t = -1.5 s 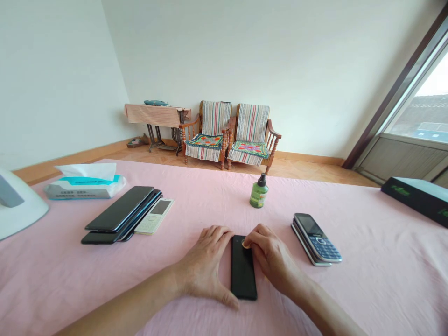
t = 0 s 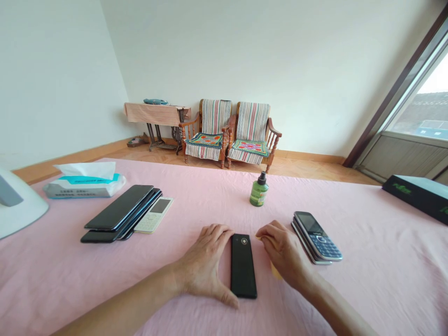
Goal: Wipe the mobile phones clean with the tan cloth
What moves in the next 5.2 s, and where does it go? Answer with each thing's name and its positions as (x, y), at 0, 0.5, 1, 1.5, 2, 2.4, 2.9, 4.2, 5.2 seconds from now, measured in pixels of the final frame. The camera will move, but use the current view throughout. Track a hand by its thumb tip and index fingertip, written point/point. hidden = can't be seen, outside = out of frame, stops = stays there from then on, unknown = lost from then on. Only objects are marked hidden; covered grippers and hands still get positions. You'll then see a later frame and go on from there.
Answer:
tan cloth: (275, 270) (247, 241) (246, 244) (247, 242) (248, 243) (246, 243) (247, 243) (271, 279) (245, 247)
left hand: (243, 317)/(240, 238) (243, 317)/(241, 239) (241, 315)/(240, 239) (241, 315)/(239, 238) (241, 313)/(239, 238) (240, 313)/(240, 239) (240, 314)/(240, 239) (242, 325)/(241, 241) (243, 326)/(239, 244)
right hand: (266, 236)/(257, 240) (257, 242)/(246, 246) (257, 241)/(246, 248) (257, 240)/(246, 247) (257, 242)/(246, 248) (258, 244)/(246, 248) (258, 244)/(246, 248) (262, 242)/(251, 245) (255, 250)/(244, 254)

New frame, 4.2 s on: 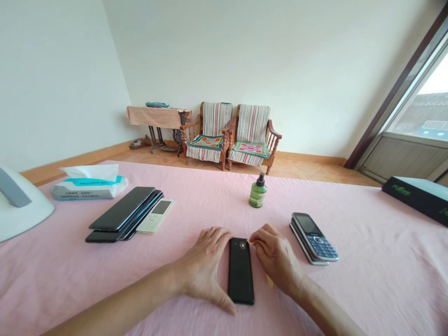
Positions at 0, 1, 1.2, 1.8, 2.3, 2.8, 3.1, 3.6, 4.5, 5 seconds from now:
tan cloth: (269, 279) (244, 247) (244, 246) (245, 247) (243, 245) (244, 247) (243, 248) (237, 246) (241, 252) (239, 243)
right hand: (260, 243)/(250, 245) (254, 251)/(243, 254) (255, 249)/(242, 253) (254, 249)/(242, 253) (251, 247)/(244, 253) (251, 248)/(243, 255) (253, 249)/(243, 254) (246, 247)/(235, 253) (251, 250)/(240, 255) (247, 244)/(237, 251)

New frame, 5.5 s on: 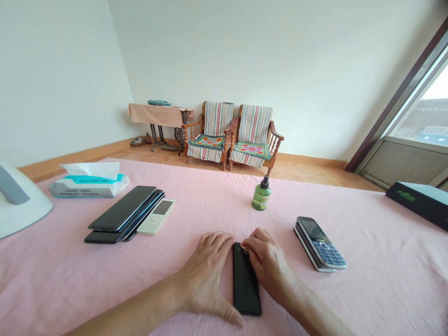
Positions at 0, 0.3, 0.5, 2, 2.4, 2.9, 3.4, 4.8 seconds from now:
tan cloth: (244, 246) (245, 246) (244, 247) (236, 249) (238, 288) (257, 296) (235, 268) (246, 308)
right hand: (252, 247)/(242, 253) (251, 246)/(242, 255) (252, 248)/(242, 255) (244, 251)/(233, 259) (253, 292)/(234, 302) (270, 298)/(255, 307) (247, 269)/(231, 277) (263, 305)/(240, 321)

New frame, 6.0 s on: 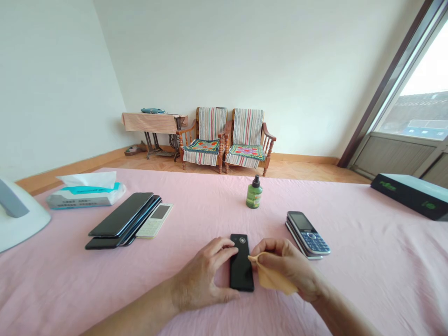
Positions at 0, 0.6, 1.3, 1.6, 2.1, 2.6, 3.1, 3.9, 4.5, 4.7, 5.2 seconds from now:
black keypad phone: (241, 263) (236, 243) (239, 243) (236, 243) (234, 245) (241, 251) (242, 256) (241, 255) (237, 252) stops
tan cloth: (273, 277) (266, 260) (231, 252) (252, 259) (250, 263) (250, 246) (245, 244) (247, 264) (234, 269) (243, 269) (234, 273)
left hand: (239, 301)/(243, 252) (225, 263)/(234, 259) (227, 263)/(230, 270) (225, 262)/(230, 267) (229, 249)/(228, 257) (235, 272)/(234, 261) (235, 273)/(234, 241) (237, 291)/(239, 228) stops
right hand: (254, 258)/(253, 262) (252, 236)/(249, 240) (238, 256)/(226, 255) (249, 235)/(240, 231) (247, 240)/(240, 237) (253, 240)/(246, 241) (251, 247)/(243, 249) (251, 263)/(243, 275) (248, 270)/(239, 282) (251, 269)/(242, 282) (248, 273)/(241, 287)

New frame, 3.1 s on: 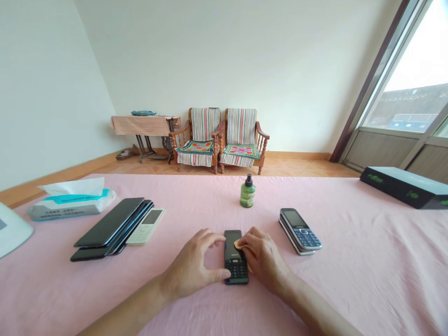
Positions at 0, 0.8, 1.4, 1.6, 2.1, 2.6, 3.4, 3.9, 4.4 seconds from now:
black keypad phone: (235, 257) (234, 256) (230, 253) (233, 256) (230, 254) (232, 256) (231, 251) (231, 242) (254, 231)
tan cloth: (239, 245) (241, 265) (228, 271) (237, 270) (228, 275) (236, 275) (257, 283) hidden hidden
left hand: (229, 275)/(227, 243) (232, 293)/(232, 229) (233, 292)/(232, 225) (233, 292)/(232, 227) (233, 294)/(233, 225) (233, 292)/(233, 227) (224, 278)/(226, 222) (223, 261)/(222, 219) (228, 251)/(212, 210)
right hand: (246, 247)/(237, 250) (245, 264)/(237, 276) (242, 271)/(233, 284) (245, 269)/(236, 284) (243, 274)/(235, 289) (246, 276)/(237, 289) (251, 250)/(245, 253) (233, 260)/(237, 257) (258, 245)/(263, 244)

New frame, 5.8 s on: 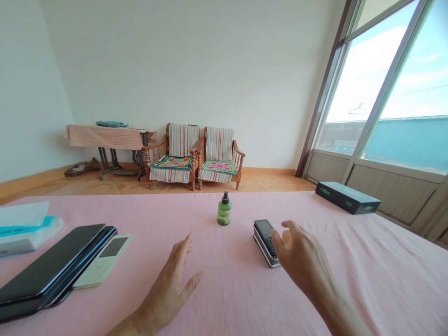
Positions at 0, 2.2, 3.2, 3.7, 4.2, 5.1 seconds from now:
tan cloth: hidden (224, 295) (228, 285) (231, 271) (216, 264) (206, 276)
white keypad phone: (105, 260) hidden (197, 288) (204, 285) stops
right hand: (277, 232)/(279, 230) (214, 265)/(212, 269) (220, 255)/(224, 263) (228, 246)/(226, 252) (214, 254)/(209, 258) (214, 276)/(208, 293)

